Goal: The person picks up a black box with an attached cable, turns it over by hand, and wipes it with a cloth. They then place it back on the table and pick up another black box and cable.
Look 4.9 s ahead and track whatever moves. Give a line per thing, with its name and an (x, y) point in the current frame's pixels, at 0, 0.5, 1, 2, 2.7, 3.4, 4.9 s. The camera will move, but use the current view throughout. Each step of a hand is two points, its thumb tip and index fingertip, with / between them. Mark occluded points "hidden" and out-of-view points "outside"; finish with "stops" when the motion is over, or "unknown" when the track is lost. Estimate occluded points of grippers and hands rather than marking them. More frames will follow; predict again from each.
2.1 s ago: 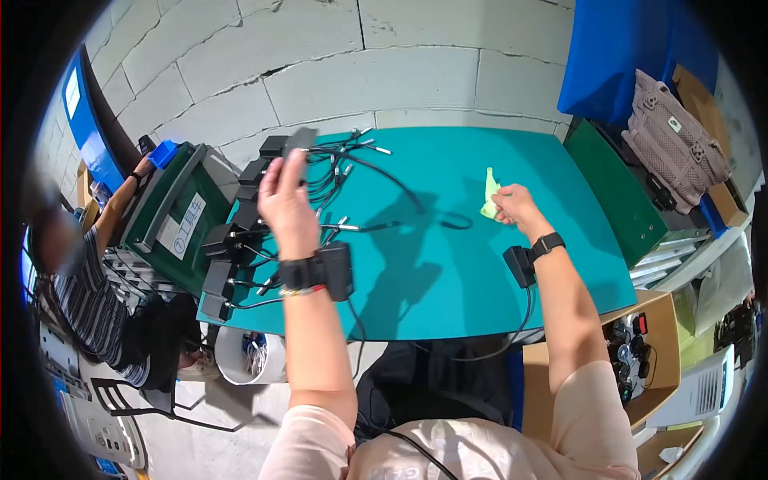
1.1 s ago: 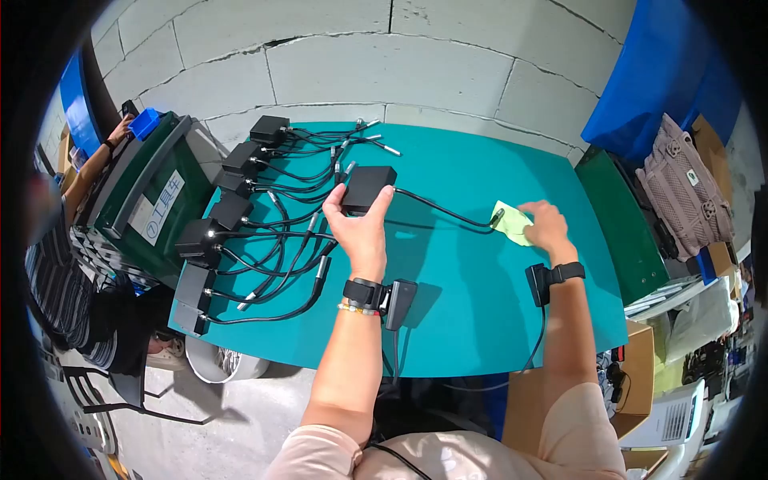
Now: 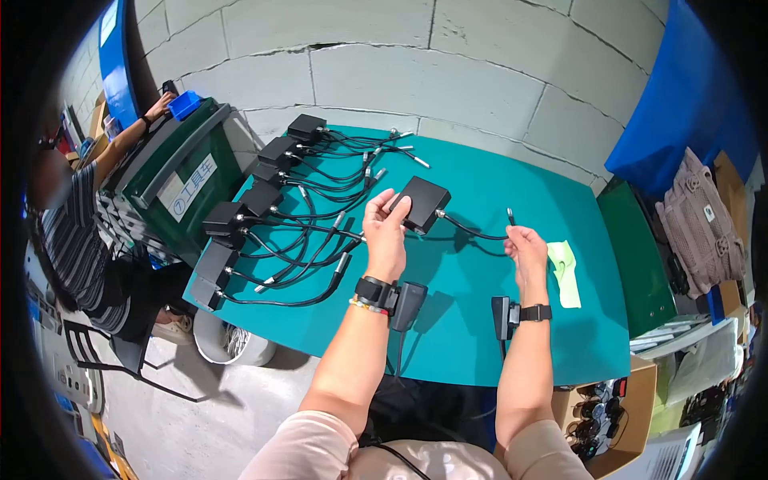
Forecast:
black box with attached cable: (421, 203) (437, 205) (456, 242) (419, 221) (430, 215) (435, 222) (431, 229)
left hand: (406, 197)/(391, 191) (410, 199)/(430, 194) (441, 238)/(455, 225) (410, 208)/(419, 214) (413, 208)/(443, 218) (414, 197)/(442, 208) (390, 195)/(441, 219)
right hand: (506, 229)/(509, 232) (502, 233)/(510, 223) (510, 230)/(510, 224) (530, 223)/(531, 225) (518, 222)/(510, 217) (492, 227)/(487, 219) (483, 238)/(474, 247)

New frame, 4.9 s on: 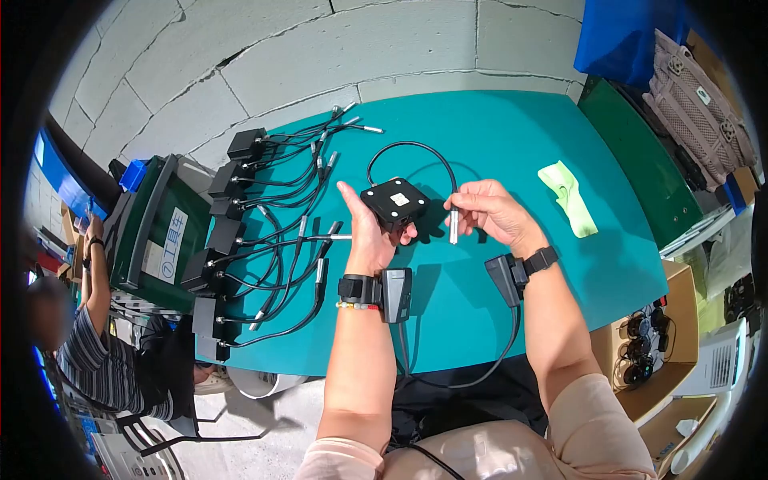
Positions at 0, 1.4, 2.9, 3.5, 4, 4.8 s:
black box with attached cable: (395, 204) (395, 186) (387, 176) (406, 186) (418, 197) (373, 196)
left hand: (335, 184)/(404, 187) (363, 175)/(396, 173) (386, 191)/(375, 171) (400, 199)/(387, 169) (409, 210)/(397, 171) (334, 184)/(359, 182)
right hand: (457, 194)/(450, 207) (496, 156)/(485, 156) (517, 159)/(525, 152) (498, 163)/(508, 148) (490, 168)/(509, 146) (499, 164)/(497, 143)

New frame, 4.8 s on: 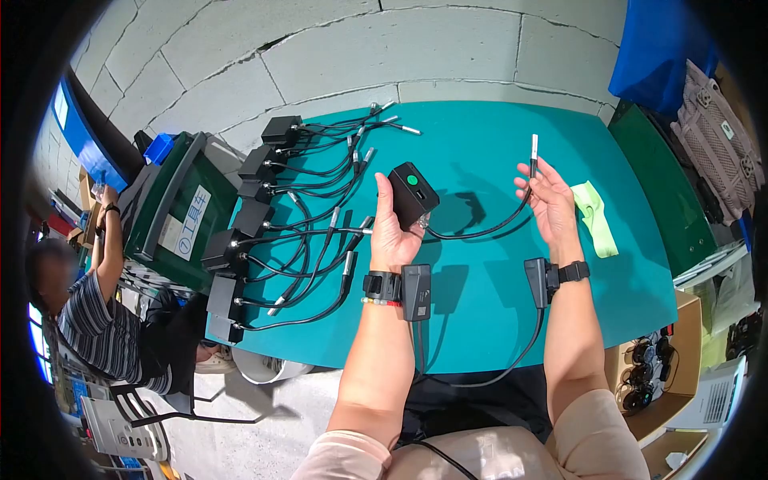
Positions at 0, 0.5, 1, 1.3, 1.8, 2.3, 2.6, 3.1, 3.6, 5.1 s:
black box with attached cable: (412, 196) (417, 179) (416, 175) (414, 185) (412, 191) (420, 179) (416, 190) (414, 185) (413, 207) (401, 211)
light green cloth: (594, 218) (594, 218) (594, 218) (594, 218) (594, 218) (594, 218) (594, 218) (594, 218) (594, 218) (405, 206)
left hand: (376, 178)/(398, 180) (377, 184)/(400, 171) (373, 179)/(397, 168) (366, 177)/(406, 173) (378, 177)/(397, 176) (387, 181)/(406, 175) (378, 184)/(401, 172) (360, 178)/(407, 170) (379, 176)/(402, 191) (379, 191)/(398, 181)
right hand: (534, 178)/(533, 158) (545, 177)/(545, 164) (547, 177)/(550, 168) (545, 176)/(545, 160) (541, 176)/(540, 157) (536, 178)/(536, 158) (532, 181)/(532, 160) (542, 174)/(538, 157) (525, 187)/(533, 170) (411, 230)/(404, 200)

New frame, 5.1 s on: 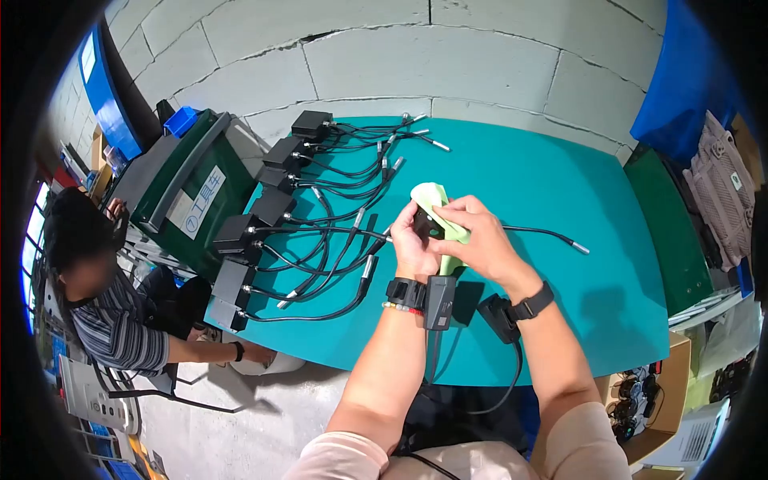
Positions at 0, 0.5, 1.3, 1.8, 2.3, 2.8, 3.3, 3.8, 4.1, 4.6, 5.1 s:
black box with attached cable: (430, 223) (459, 204) (479, 203) (486, 215) (465, 200) (470, 200) (468, 207) (483, 205) (485, 203) (467, 204) (449, 203)
light green cloth: (442, 218) (481, 234) (526, 204) (502, 206) (518, 198) (494, 214) (500, 204) (480, 212) (482, 207) (521, 209) (503, 209)
left hand: (412, 200)/(430, 193) (426, 185)/(449, 180) (475, 212)/(462, 193) (487, 222)/(473, 201) (457, 197)/(450, 206) (449, 191)/(458, 200) (441, 193)/(464, 191) (451, 197)/(465, 189) (457, 197)/(467, 190) (441, 200)/(451, 188) (423, 190)/(445, 189)
right hand: (440, 242)/(437, 213) (478, 233)/(479, 211) (525, 206)/(527, 194) (518, 222)/(507, 200) (525, 208)/(523, 187) (501, 231)/(496, 212) (501, 226)/(500, 198) (479, 250)/(470, 224) (485, 249)/(474, 229) (512, 235)/(505, 223) (505, 225)/(500, 206)

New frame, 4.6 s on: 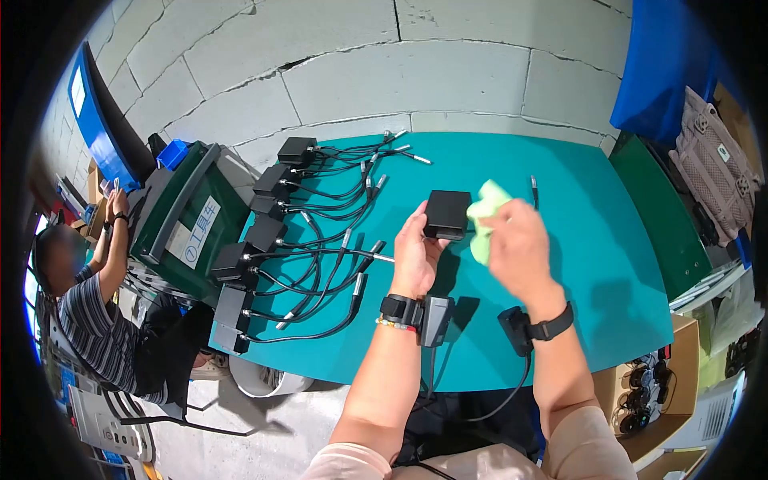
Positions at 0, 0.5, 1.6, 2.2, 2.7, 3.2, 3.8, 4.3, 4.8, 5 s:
black box with attached cable: (448, 215) (429, 216) (437, 239) (434, 249) (433, 250) (432, 249) (432, 244) (432, 249) (426, 239) (430, 240)
light green cloth: (487, 216) (461, 220) (585, 234) stops
left hand: (421, 214)/(431, 201) (402, 206)/(424, 202) (402, 203)/(431, 208) (399, 206)/(426, 218) (403, 206)/(422, 219) (402, 207)/(419, 219) (403, 209)/(432, 213) (384, 203)/(435, 208) (377, 209)/(420, 208) (386, 208)/(425, 202)
right hand: (491, 240)/(484, 230) (483, 232)/(476, 214) (503, 232)/(521, 231) (515, 214)/(512, 198) (514, 217)/(511, 204) (515, 215)/(512, 202) (537, 201)/(535, 193) (587, 190)/(562, 178) (574, 186)/(549, 169) (569, 188)/(542, 172)

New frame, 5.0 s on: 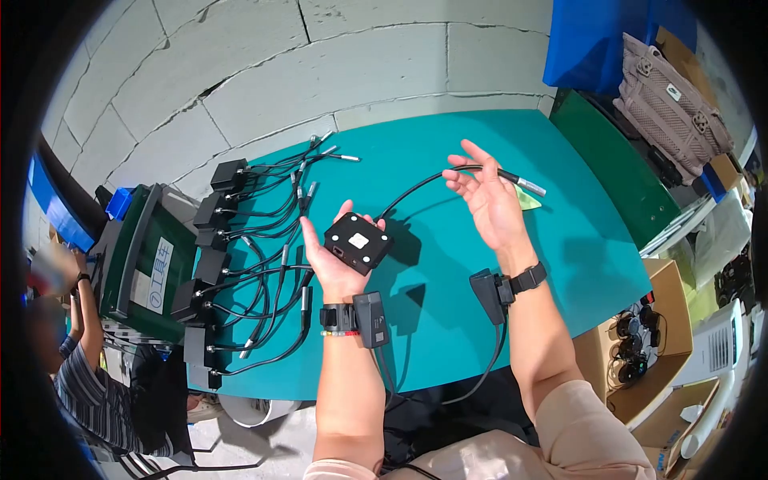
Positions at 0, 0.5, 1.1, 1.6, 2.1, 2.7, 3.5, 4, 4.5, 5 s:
black box with attached cable: (358, 242) (358, 240) (383, 232) (354, 213) (348, 204) (336, 226) (382, 248) (345, 208) (407, 219) (404, 213)
left hand: (310, 219)/(348, 203) (325, 217)/(353, 202) (370, 221)/(372, 208) (337, 220)/(341, 206) (311, 213)/(331, 198) (305, 216)/(325, 216) (347, 260)/(349, 225) (320, 213)/(341, 206) (392, 236)/(383, 206) (394, 227)/(385, 206)
right hand: (497, 157)/(466, 146) (483, 160)/(452, 154) (533, 157)/(499, 150) (520, 156)/(469, 170) (501, 157)/(477, 149) (463, 173)/(440, 167) (460, 182)/(446, 166) (457, 178)/(445, 172) (452, 183)/(442, 175) (442, 189)/(431, 182)

